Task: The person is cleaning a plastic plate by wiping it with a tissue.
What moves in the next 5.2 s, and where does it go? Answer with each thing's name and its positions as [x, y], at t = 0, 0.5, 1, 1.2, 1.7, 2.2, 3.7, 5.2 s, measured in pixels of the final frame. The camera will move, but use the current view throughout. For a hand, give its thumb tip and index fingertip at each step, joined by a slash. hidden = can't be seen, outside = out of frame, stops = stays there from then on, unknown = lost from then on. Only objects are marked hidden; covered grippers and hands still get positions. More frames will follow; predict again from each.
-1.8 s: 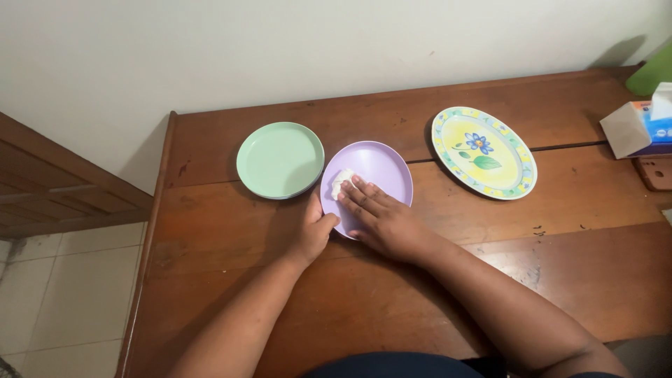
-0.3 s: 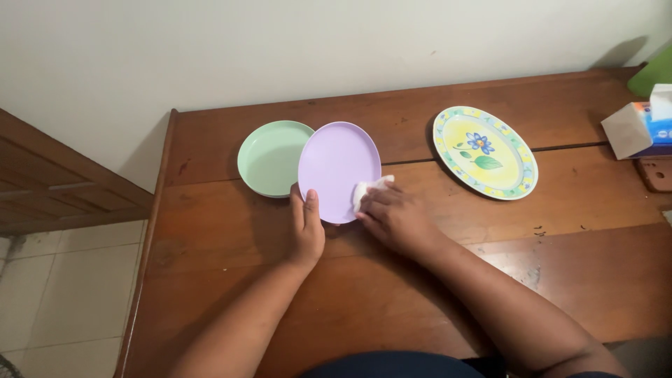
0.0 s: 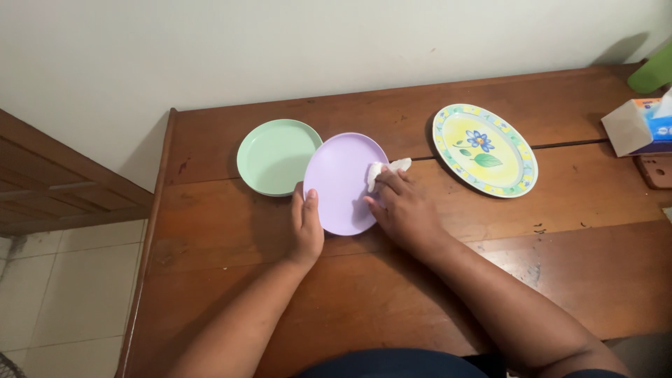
lilac plastic plate: [346, 184] [373, 208] [376, 206] [367, 198] [346, 181] [339, 170] [344, 191] [360, 208]
crumpled white tissue: [382, 173] [351, 176] [359, 174] [378, 161] [371, 195] [345, 206] [375, 213] [368, 170]
left hand: [311, 187]/[321, 173] [345, 205]/[348, 187] [345, 207]/[346, 193] [343, 199]/[344, 184] [315, 185]/[316, 172] [307, 181]/[303, 170] [309, 181]/[322, 171] [342, 192]/[341, 169]
right hand: [366, 198]/[376, 189] [354, 213]/[344, 186] [355, 209]/[351, 181] [370, 190]/[371, 164] [363, 209]/[371, 209] [345, 227]/[351, 216] [362, 241]/[380, 211] [355, 223]/[366, 180]

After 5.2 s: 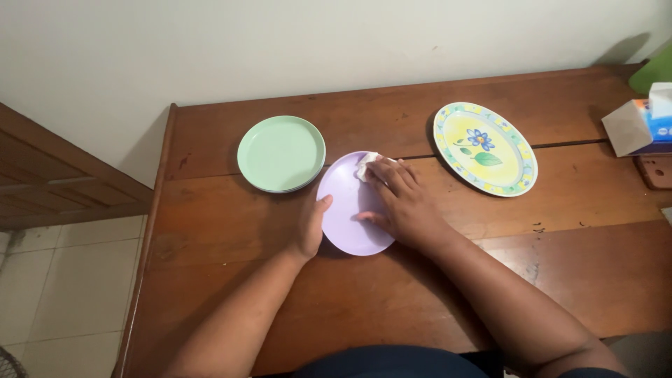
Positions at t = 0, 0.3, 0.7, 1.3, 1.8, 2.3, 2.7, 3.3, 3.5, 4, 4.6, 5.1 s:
lilac plastic plate: [360, 204] [341, 186] [343, 178] [338, 177] [337, 175] [343, 176] [368, 200] [348, 183] [349, 182] [339, 178] [366, 205] [346, 182]
crumpled white tissue: [369, 166] [369, 186] [342, 217] [349, 201] [349, 207] [339, 211] [344, 179] [345, 183] [329, 201] [355, 174] [351, 175] [330, 207]
left hand: [343, 188]/[341, 165] [309, 180]/[311, 163] [317, 182]/[309, 162] [308, 177]/[304, 159] [306, 176]/[303, 159] [322, 180]/[304, 163] [346, 197]/[343, 173] [322, 179]/[321, 162] [319, 176]/[320, 163] [309, 176]/[306, 160] [346, 196]/[351, 178] [312, 176]/[313, 165]
right hand: [355, 219]/[366, 176] [356, 230]/[371, 194] [344, 260]/[347, 227] [344, 235]/[353, 209] [343, 234]/[352, 215] [340, 250]/[343, 225] [346, 244]/[343, 185] [350, 255]/[343, 191] [346, 274]/[327, 210] [351, 244]/[351, 182] [354, 256]/[342, 188] [340, 250]/[329, 221]

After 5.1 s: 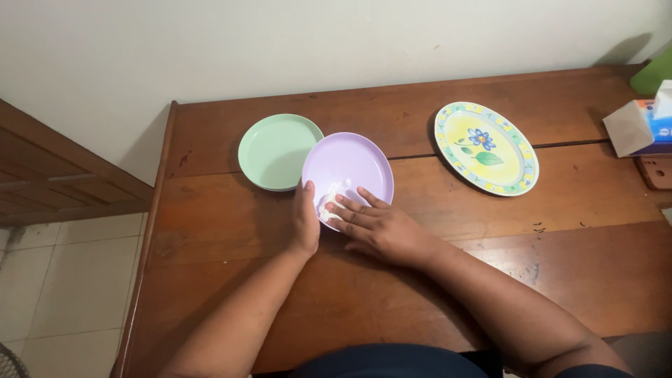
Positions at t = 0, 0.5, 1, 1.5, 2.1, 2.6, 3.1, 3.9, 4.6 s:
lilac plastic plate: [348, 182] [348, 175] [358, 168] [330, 160] [362, 173] [353, 174] [372, 188] [362, 189] [360, 180]
crumpled white tissue: [331, 207] [356, 206] [409, 202] [394, 180] [339, 189] [385, 157] [351, 179] [350, 175] [372, 186]
left hand: [314, 176]/[314, 164] [296, 174]/[311, 155] [327, 179]/[325, 163] [297, 171]/[286, 151] [330, 183]/[333, 174] [326, 181]/[332, 167] [339, 192]/[345, 176] [355, 211]/[343, 171] [362, 204]/[349, 176]
right hand: [341, 250]/[330, 221] [360, 223]/[360, 221] [408, 177]/[405, 177] [392, 184]/[396, 167] [339, 254]/[331, 204] [363, 209]/[374, 165] [352, 252]/[344, 192] [355, 254]/[344, 190] [367, 213]/[367, 200]

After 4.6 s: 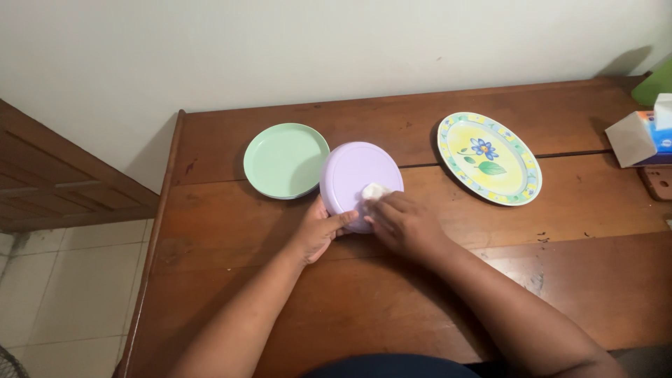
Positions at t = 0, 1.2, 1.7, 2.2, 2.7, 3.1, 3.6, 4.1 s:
lilac plastic plate: [361, 188] [366, 189] [360, 187] [362, 187] [374, 199] [357, 189] [355, 184] [368, 204]
crumpled white tissue: [374, 194] [359, 182] [376, 190] [383, 186] [359, 190] [387, 170] [352, 197] [368, 176]
left hand: [363, 212]/[351, 184] [367, 214]/[357, 189] [362, 213]/[352, 193] [362, 213]/[354, 195] [366, 232]/[361, 210] [360, 218]/[351, 193] [354, 207]/[344, 183] [356, 222]/[353, 195]
right hand: [368, 222]/[368, 208] [355, 228]/[353, 189] [355, 242]/[365, 193] [358, 240]/[376, 188] [351, 266]/[355, 195] [365, 225]/[382, 175] [345, 254]/[345, 209] [360, 231]/[363, 185]

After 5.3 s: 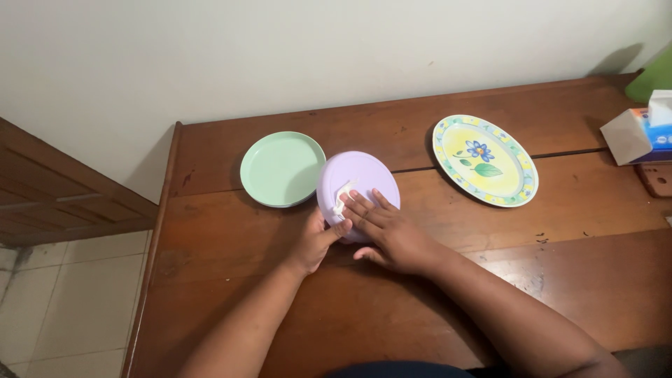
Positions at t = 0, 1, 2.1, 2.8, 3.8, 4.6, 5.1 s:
lilac plastic plate: [358, 196] [356, 194] [365, 206] [358, 199] [343, 188] [362, 204] [346, 198]
crumpled white tissue: [342, 202] [344, 198] [352, 186] [372, 173] [362, 188] [345, 197] [366, 180]
left hand: [359, 217]/[353, 195] [354, 216]/[346, 204] [359, 228]/[353, 210] [356, 220]/[350, 202] [342, 203]/[334, 191] [357, 221]/[353, 210] [343, 204]/[340, 203]
right hand: [349, 260]/[340, 210] [351, 243]/[340, 211] [358, 260]/[346, 199] [362, 233]/[366, 181] [353, 242]/[353, 199] [359, 272]/[339, 208] [356, 243]/[357, 190]

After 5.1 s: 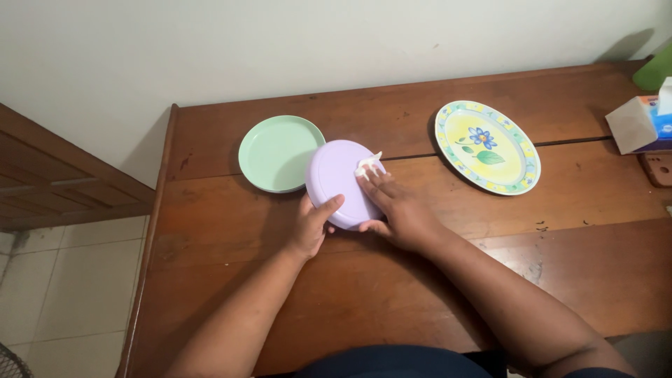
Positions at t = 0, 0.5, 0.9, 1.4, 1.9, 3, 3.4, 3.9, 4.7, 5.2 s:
lilac plastic plate: [348, 186] [362, 205] [339, 176] [357, 200] [336, 180] [337, 184] [359, 205] [344, 190] stops
crumpled white tissue: [369, 168] [350, 181] [356, 183] [357, 173] [354, 181] [369, 161] [350, 173] [344, 184] [335, 198] [366, 164]
left hand: [345, 192]/[341, 191] [333, 187]/[357, 198] [316, 175]/[324, 170] [338, 182]/[347, 185] [302, 172]/[319, 171] [307, 175]/[322, 171] [329, 185]/[349, 191] [307, 175]/[328, 177] [317, 178]/[330, 180] [313, 174]/[325, 173]
right hand: [358, 232]/[359, 177] [369, 262]/[343, 193] [350, 253]/[346, 196] [353, 256]/[348, 187] [347, 246]/[347, 193] [353, 239]/[358, 173] [353, 265]/[342, 188] [349, 265]/[339, 199] [349, 272]/[331, 212] [355, 238]/[356, 178]

